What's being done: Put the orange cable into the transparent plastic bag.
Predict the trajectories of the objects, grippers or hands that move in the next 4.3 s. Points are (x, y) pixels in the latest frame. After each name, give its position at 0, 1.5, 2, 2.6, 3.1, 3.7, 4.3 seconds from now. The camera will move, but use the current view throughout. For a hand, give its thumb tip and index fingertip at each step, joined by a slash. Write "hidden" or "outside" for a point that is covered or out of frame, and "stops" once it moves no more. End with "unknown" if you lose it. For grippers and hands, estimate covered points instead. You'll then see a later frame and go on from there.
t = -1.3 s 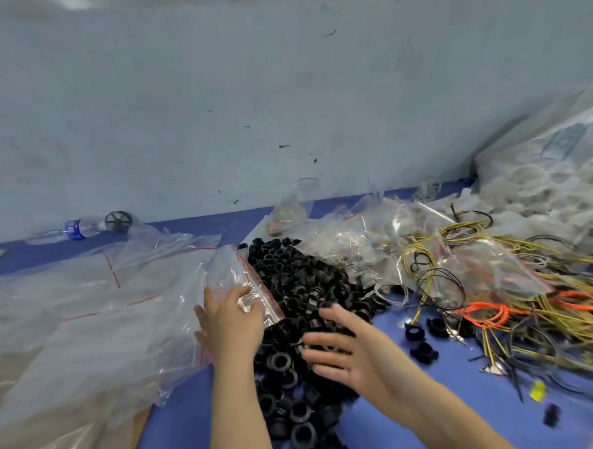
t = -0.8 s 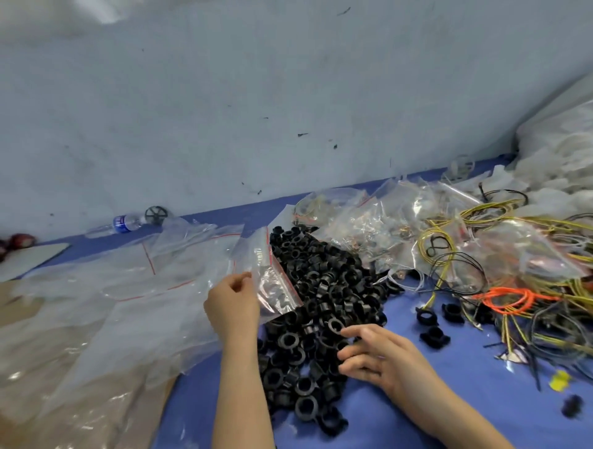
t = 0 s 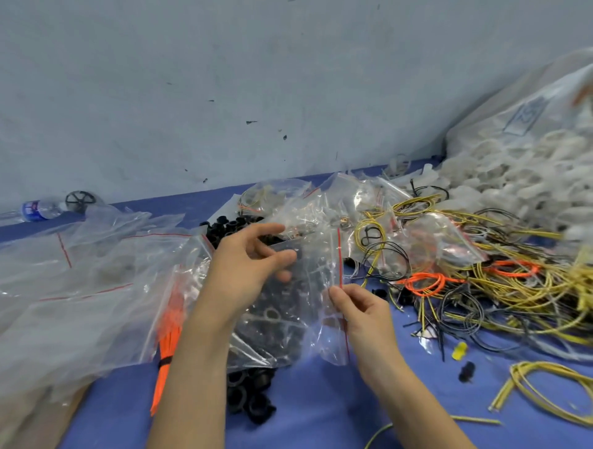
clear zip bag with red seal: (287, 301) (236, 323) (204, 265) (243, 292) (268, 299) (259, 299) (275, 298)
black plastic ring: hidden hidden (319, 305) (328, 307) (281, 325) hidden hidden
coiled orange cable: (426, 283) (426, 283) (426, 283) (426, 283) (426, 283) (421, 292) (532, 238)
left hand: (295, 251)/(287, 226) (357, 387)/(328, 348) (200, 257)/(179, 298) (236, 329)/(243, 327) (267, 342)/(273, 308) (275, 350)/(288, 308) (279, 350)/(294, 315)
right hand: (328, 288)/(321, 300) (327, 302)/(333, 309) (301, 332)/(302, 305) (320, 305)/(325, 299) (278, 328)/(284, 319) (436, 285)/(425, 269) (530, 242)/(531, 247)

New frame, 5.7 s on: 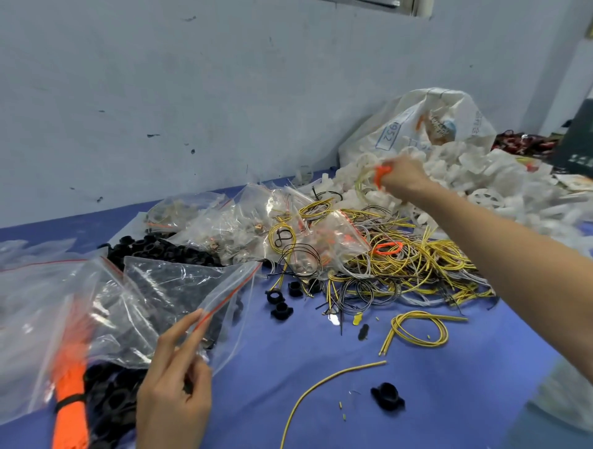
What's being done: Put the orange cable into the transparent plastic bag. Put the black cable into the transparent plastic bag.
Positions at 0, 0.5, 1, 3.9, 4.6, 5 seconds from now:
clear zip bag with red seal: (190, 301) (195, 300) (205, 306) hidden (243, 296) (239, 296)
coiled orange cable: (382, 175) (351, 234) (371, 158) hidden (226, 319) (206, 318)
coiled yellow cable: (365, 185) (336, 244) (356, 158) hidden (208, 315) (192, 321)
white plastic wheel part: hidden hidden hidden hidden (343, 165) (321, 231)
left hand: (197, 351)/(214, 316) (204, 352)/(229, 319) (210, 349)/(229, 316) unknown
right hand: (376, 174)/(377, 181) (357, 228)/(342, 232) (366, 137)/(370, 143) unknown

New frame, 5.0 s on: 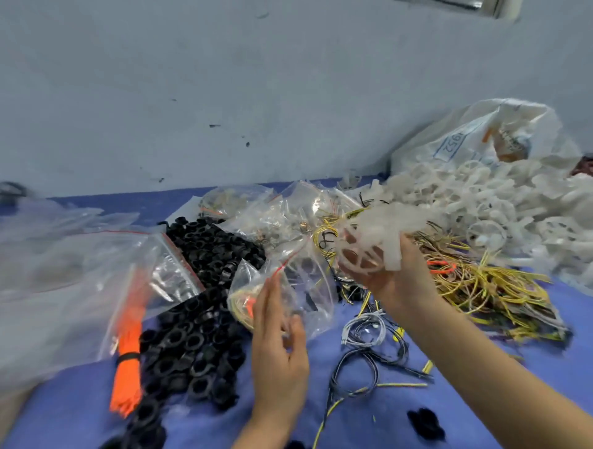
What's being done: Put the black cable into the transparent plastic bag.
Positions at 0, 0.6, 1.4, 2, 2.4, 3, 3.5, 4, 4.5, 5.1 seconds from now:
clear zip bag with red seal: (287, 292) (300, 293) (293, 269) (239, 272) (229, 273) (228, 271) (231, 272) (228, 283) (237, 288) (241, 282)
black plastic ring: (308, 316) (323, 339) (302, 338) hidden hidden hidden hidden hidden hidden hidden
coiled orange cable: (252, 306) (304, 317) (302, 325) (259, 298) (255, 302) (253, 299) (249, 301) (248, 301) (253, 299) (263, 301)
coiled yellow cable: (241, 307) (287, 312) (284, 327) (259, 314) (243, 319) (238, 318) (237, 322) (239, 321) (238, 319) (246, 319)
coiled white cable: (364, 331) (364, 331) (364, 331) (338, 332) (321, 317) stops
white plastic wheel part: (375, 239) (310, 227) (290, 275) (233, 298) (229, 290) (228, 291) (241, 298) (224, 299) (234, 297) (242, 294)
small clear bag of metal parts: hidden hidden hidden hidden (301, 247) (320, 225) (263, 223) (227, 234) (226, 253) hidden
left hand: (294, 314)/(280, 269) (279, 237)/(299, 195) (246, 222)/(270, 212) (230, 235)/(209, 203) (206, 257)/(193, 213) (209, 249)/(206, 217) (264, 243)/(255, 202) (241, 277)/(216, 222) (247, 260)/(229, 220) (225, 283)/(231, 265)
right hand: (376, 230)/(353, 227) (326, 227)/(314, 209) (337, 202)/(317, 196) (343, 319)/(348, 322) (309, 260)/(309, 255) (322, 209)/(310, 205) (275, 207)/(254, 194) (231, 224)/(226, 213) (221, 263)/(212, 259) (248, 241)/(228, 237)

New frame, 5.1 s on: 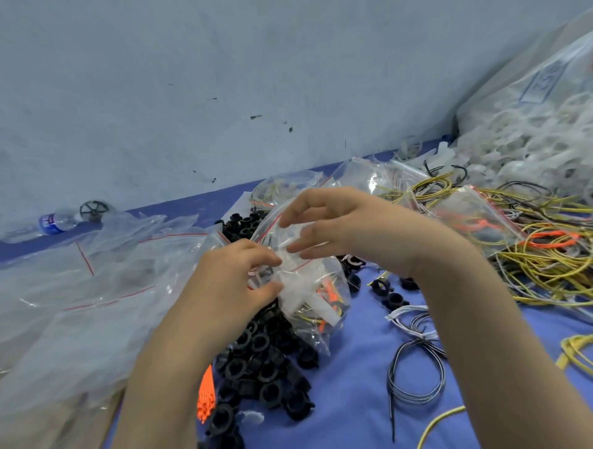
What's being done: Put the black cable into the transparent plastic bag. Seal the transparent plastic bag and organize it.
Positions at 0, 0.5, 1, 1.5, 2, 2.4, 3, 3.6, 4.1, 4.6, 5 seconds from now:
clear zip bag with red seal: (301, 278) (297, 276) (286, 267) (305, 269) (320, 268) (333, 271) (341, 292) (343, 293) (349, 287) (319, 279) (308, 281)
black plastic ring: hidden hidden hidden hidden (339, 347) (332, 352) (351, 355) (355, 357) (355, 364) (325, 372) (309, 376)
coiled orange cable: (328, 298) (325, 301) (323, 298) (334, 314) (348, 334) (354, 343) (360, 347) (362, 350) (359, 355) (343, 363) (336, 368)
coiled yellow cable: (311, 319) (308, 321) (311, 323) (314, 335) (354, 357) (360, 361) (362, 368) (363, 370) (364, 375) (349, 385) (348, 387)
white plastic wheel part: (304, 292) (300, 294) (295, 291) (306, 300) (329, 311) (338, 316) (340, 320) (342, 323) (344, 325) (322, 330) (309, 335)
small clear bag of metal parts: hidden hidden hidden hidden (345, 270) (358, 276) (355, 273) (354, 274) (362, 281) (360, 290) (341, 293)
left hand: (285, 280)/(288, 260) (276, 256)/(275, 266) (248, 232)/(253, 247) (283, 218)/(293, 224) (278, 227)/(271, 238) (257, 220)/(259, 183) (301, 229)/(296, 161) (303, 228)/(309, 192) (294, 218)/(295, 234) (245, 213)/(253, 228) (214, 207)/(229, 221)
right hand: (304, 232)/(282, 229) (320, 279)/(334, 283) (407, 135)/(395, 158) (344, 193)/(307, 161) (367, 195)/(367, 185) (402, 179)/(399, 172) (303, 223)/(296, 213) (296, 231)/(300, 231) (318, 217)/(321, 216) (361, 195)/(367, 197) (398, 196)/(398, 188)

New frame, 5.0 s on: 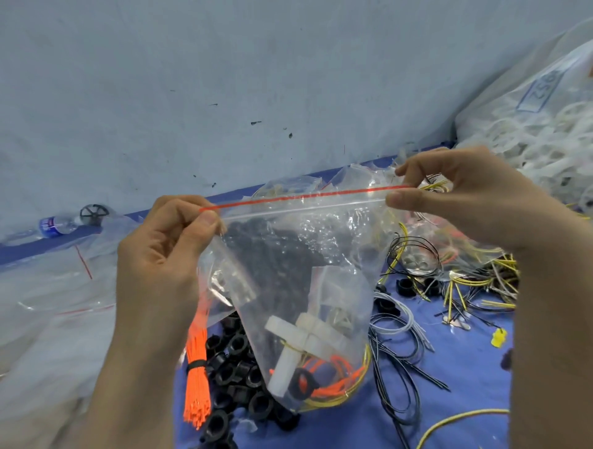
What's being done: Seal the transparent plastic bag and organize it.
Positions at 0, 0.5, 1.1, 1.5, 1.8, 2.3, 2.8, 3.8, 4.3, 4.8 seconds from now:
clear zip bag with red seal: (306, 287) (252, 300) (313, 336) (225, 165) (200, 191) stops
black plastic ring: (302, 383) (254, 385) (192, 234) (163, 161) hidden hidden hidden hidden hidden hidden
coiled orange cable: (329, 376) (279, 374) (200, 244) (162, 180) hidden hidden hidden hidden hidden hidden
coiled yellow cable: (340, 394) (286, 392) (203, 256) (165, 193) hidden hidden hidden hidden hidden hidden
white plastic wheel part: (306, 341) (260, 345) (367, 359) (212, 173) (201, 194) stops
small clear bag of metal parts: (335, 301) (260, 283) hidden hidden hidden hidden hidden hidden hidden hidden
clear zip bag with red seal: hidden hidden (98, 293) (98, 293) (141, 299) (157, 281) (268, 310) (276, 287) (247, 273) (234, 267)
left hand: (211, 214)/(225, 228) (156, 236)/(161, 235) (114, 264)/(113, 255) (171, 275)/(155, 261) (177, 321)/(181, 290) (199, 287)/(209, 243) (368, 340)/(397, 347) (281, 242)/(289, 250) (286, 252)/(279, 229) (220, 227)/(220, 204)
right hand: (392, 206)/(393, 197) (283, 329)/(272, 304) (260, 327)/(282, 341) (315, 158)/(306, 166) (354, 188)/(344, 180) (312, 216)/(294, 236) (317, 217)/(298, 225) (303, 258)/(314, 245) (275, 256)/(283, 264) (315, 213)/(321, 237)

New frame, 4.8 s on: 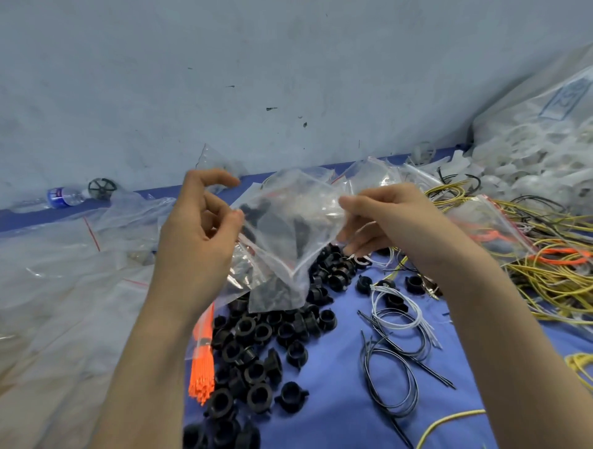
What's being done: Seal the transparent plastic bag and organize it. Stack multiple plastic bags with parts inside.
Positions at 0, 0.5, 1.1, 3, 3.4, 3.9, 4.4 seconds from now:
clear zip bag with red seal: (287, 236) (303, 249) (340, 267) (423, 269) (416, 249) (398, 266) (367, 247)
black plastic ring: hidden (315, 315) (320, 235) hidden hidden hidden hidden
clear zip bag of screws and metal parts: (484, 231) (484, 231) (484, 231) (360, 190) (328, 194) (324, 200) (384, 166)
left hand: (241, 206)/(245, 181) (278, 236)/(294, 238) (336, 271)/(334, 235) (297, 201)/(342, 218) (314, 197)/(349, 219) (326, 250)/(365, 202) (264, 230)/(306, 215)
right hand: (337, 201)/(341, 225) (324, 334)/(324, 317) (322, 242)/(333, 234) (422, 123)/(414, 134) (354, 186)/(330, 125) (304, 229)/(304, 200) (354, 193)/(342, 166)

